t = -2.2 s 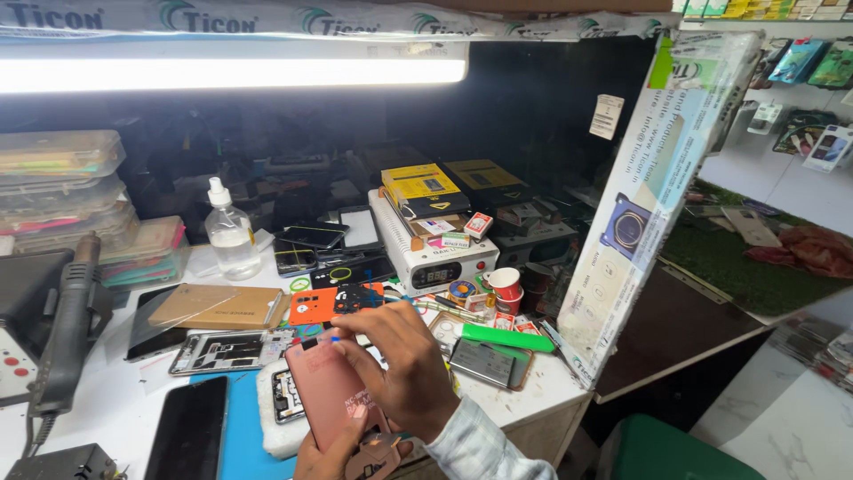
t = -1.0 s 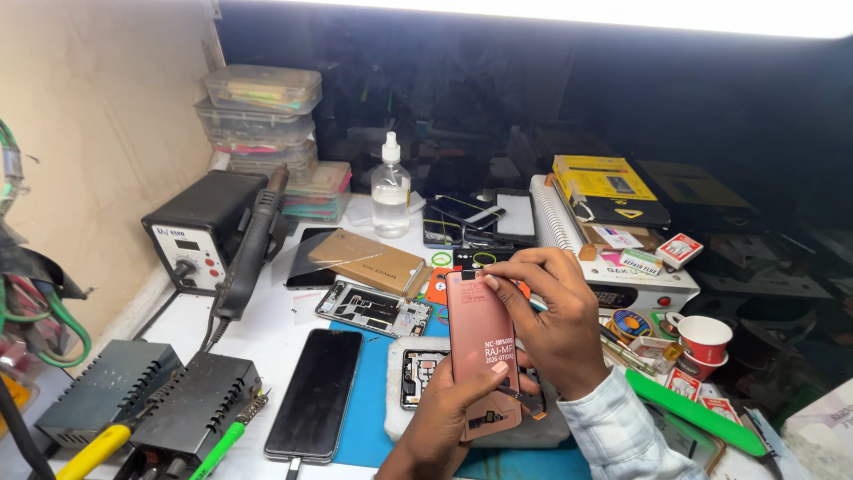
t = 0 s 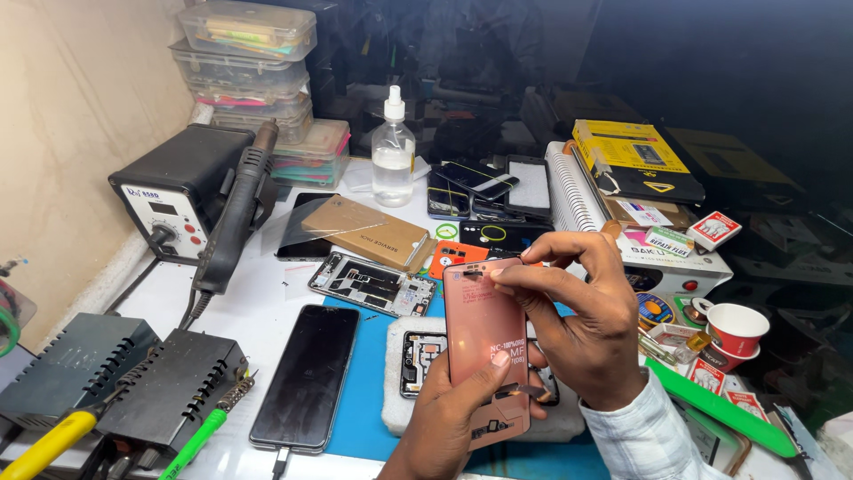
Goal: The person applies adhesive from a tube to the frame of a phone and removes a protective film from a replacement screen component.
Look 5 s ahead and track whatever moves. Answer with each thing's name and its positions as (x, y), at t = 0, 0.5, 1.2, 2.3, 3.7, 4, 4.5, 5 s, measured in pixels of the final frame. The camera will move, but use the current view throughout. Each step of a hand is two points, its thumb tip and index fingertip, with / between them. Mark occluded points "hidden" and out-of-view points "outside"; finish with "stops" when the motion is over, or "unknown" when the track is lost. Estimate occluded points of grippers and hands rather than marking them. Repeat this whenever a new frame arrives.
copper-backed replacement phone screen: (486, 352) (485, 352) (481, 350) (467, 351) (457, 363) stops
clear protective film with blue tab: (488, 336) (486, 337) (481, 338) (468, 342) (448, 359) (443, 360) stops
left hand: (499, 353)/(531, 355) (498, 348)/(533, 359) (491, 351)/(526, 350) (427, 324)/(500, 320) (404, 326)/(478, 303) (402, 328)/(473, 299) (403, 329)/(477, 315) (400, 329)/(482, 318)
right hand: (509, 289)/(501, 268) (522, 296)/(505, 280) (527, 303)/(496, 285) (504, 308)/(477, 291) (466, 339)/(451, 318) (454, 346)/(447, 323) (448, 363)/(444, 343) (485, 385)/(464, 363)

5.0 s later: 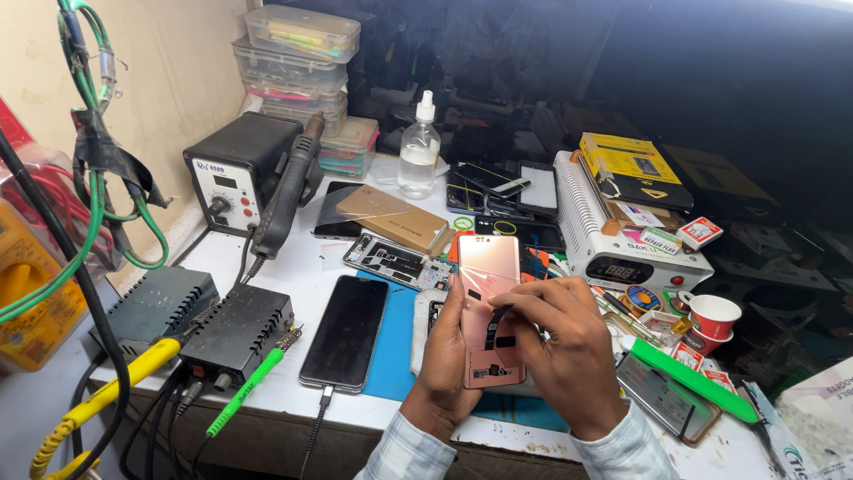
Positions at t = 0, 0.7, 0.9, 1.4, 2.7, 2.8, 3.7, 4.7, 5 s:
copper-backed replacement phone screen: (489, 311) (501, 316) (501, 316) (496, 314) (500, 313) (500, 312) (501, 314) (510, 319) (510, 320)
clear protective film with blue tab: (481, 296) (502, 313) (503, 313) (497, 321) (504, 314) (504, 316) (510, 324) (520, 329) (520, 333)
left hand: (448, 277)/(512, 273) (459, 279)/(525, 286) (455, 279)/(527, 289) (454, 277)/(518, 286) (459, 278)/(523, 289) (457, 277)/(522, 288) (465, 276)/(528, 285) (473, 278)/(537, 293) (473, 279)/(537, 288)
right hand: (516, 318)/(501, 300) (547, 336)/(525, 318) (549, 336)/(526, 321) (533, 341)/(521, 325) (537, 326)/(520, 311) (537, 330)/(521, 315) (557, 351)/(543, 333) (586, 356)/(571, 336) (591, 355)/(575, 337)

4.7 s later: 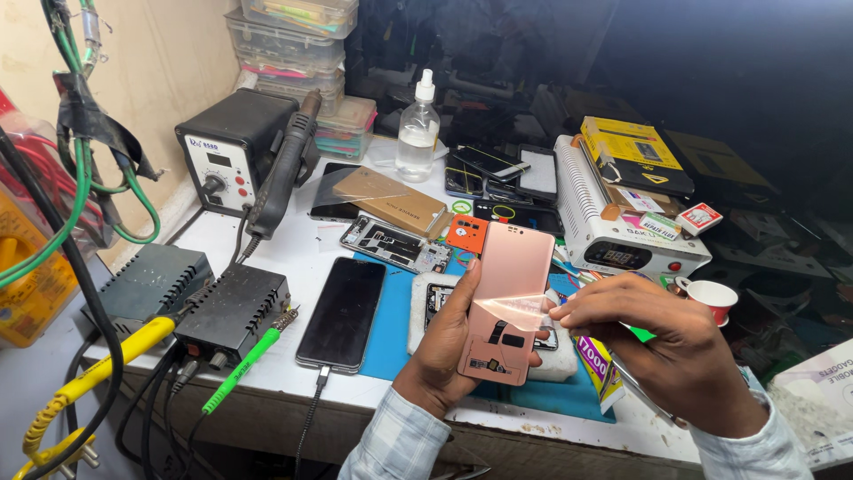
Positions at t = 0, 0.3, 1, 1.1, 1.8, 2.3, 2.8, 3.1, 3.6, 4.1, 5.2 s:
clear protective film with blue tab: (517, 313) (517, 317) (516, 321) (517, 322) (520, 317) (534, 325) (539, 326) (531, 330) (525, 324) (520, 322) (521, 306)
right hand: (583, 341)/(569, 320) (589, 340)/(573, 321) (585, 338)/(567, 320) (583, 338)/(563, 319) (573, 326)/(557, 316) (597, 319)/(579, 311) (609, 325)/(588, 312) (602, 335)/(582, 320) (584, 337)/(572, 319) (574, 337)/(564, 318) (567, 284)/(563, 279)

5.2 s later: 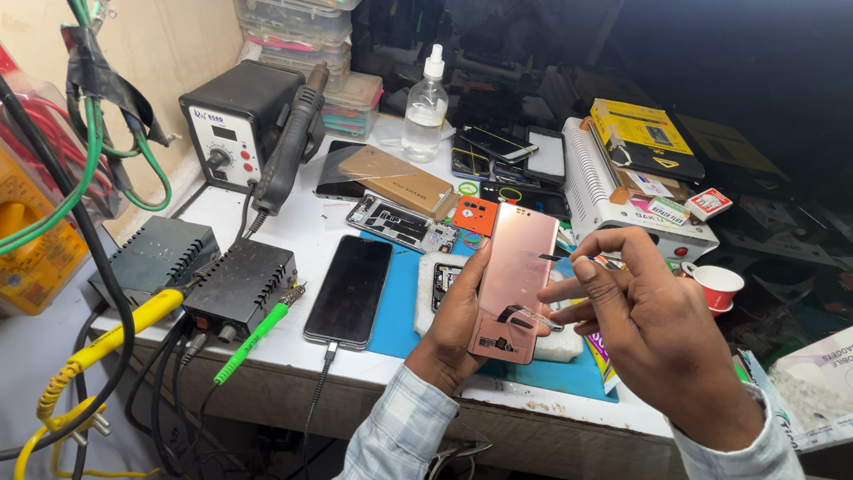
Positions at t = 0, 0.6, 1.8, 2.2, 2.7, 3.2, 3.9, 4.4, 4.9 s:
clear protective film with blue tab: (537, 287) (532, 279) (522, 263) (528, 293) (537, 304) (532, 282) (487, 291) (456, 287) (461, 292)
left hand: (480, 242)/(538, 253) (483, 242)/(540, 255) (484, 247)/(543, 251) (477, 243)/(542, 250) (483, 243)/(544, 260) (483, 243)/(542, 255) (480, 248)/(542, 268) (487, 256)/(523, 245) (468, 239)/(526, 238)
right hand: (586, 265)/(580, 261) (572, 261)/(567, 250) (544, 228)/(541, 225) (566, 259)/(547, 227) (540, 343)/(534, 291) (540, 295)/(536, 281) (520, 281)/(504, 264) (471, 303)/(468, 278) (496, 335)/(502, 317)

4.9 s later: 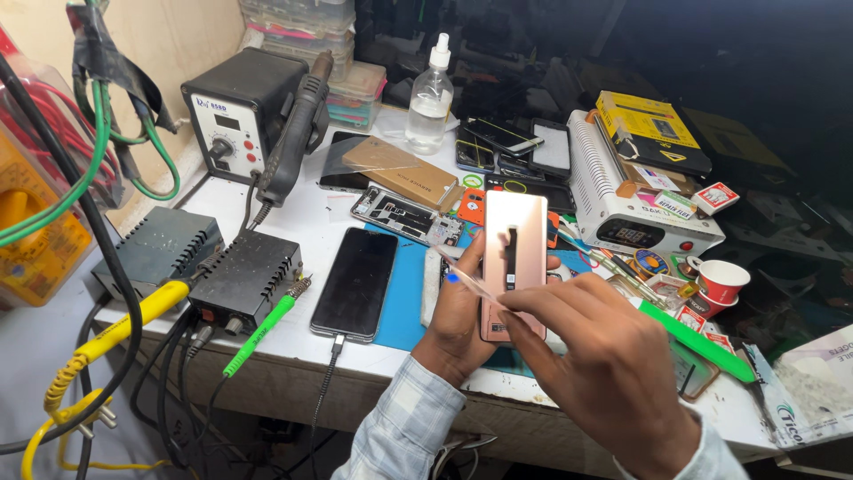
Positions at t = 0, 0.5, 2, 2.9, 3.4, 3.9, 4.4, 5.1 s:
copper-backed replacement phone screen: (514, 265) (523, 220) (512, 217) (503, 211) (497, 209) (491, 207) (509, 199) (503, 202)
clear protective film with blue tab: (473, 284) (575, 279) (575, 269) (582, 260) (580, 263) (572, 225) (697, 98) (624, 104)
left hand: (478, 231)/(537, 231) (476, 180)/(544, 181) (475, 182)/(526, 183) (465, 179)/(517, 175) (457, 180)/(509, 173) (454, 175)/(509, 170) (470, 166)/(526, 165) (464, 171)/(519, 166)
right hand: (508, 327)/(515, 310) (565, 263)/(576, 244) (570, 253)/(570, 240) (572, 252)/(571, 237) (574, 249)/(574, 236) (604, 231)/(600, 218) (717, 114)/(743, 110) (636, 132)/(632, 125)

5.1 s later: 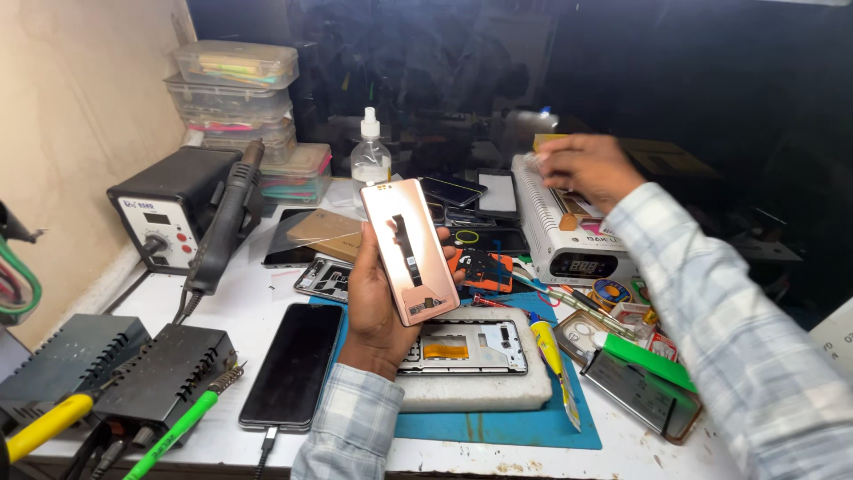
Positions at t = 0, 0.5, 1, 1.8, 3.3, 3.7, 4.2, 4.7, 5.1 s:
copper-backed replacement phone screen: (411, 252) (404, 242) (397, 247) (475, 160) hidden (611, 162) stops
yellow T7000 adhesive tube: (552, 360) (552, 360) (552, 360) (552, 360) (552, 360) (552, 360) (603, 369) (587, 449) outside
left hand: (362, 228)/(423, 212) (349, 225)/(408, 201) (346, 233)/(402, 209) (345, 232)/(387, 211) (368, 230)/(410, 224) (369, 235)/(412, 227) (396, 232)/(427, 228) outside/(653, 448) outside
right hand: (549, 158)/(546, 152) (463, 193)/(463, 172) (410, 311)/(434, 225) (480, 217)/(527, 143) (527, 224)/(551, 164) (552, 422)/(594, 384) (656, 417)/(664, 399) outside outside

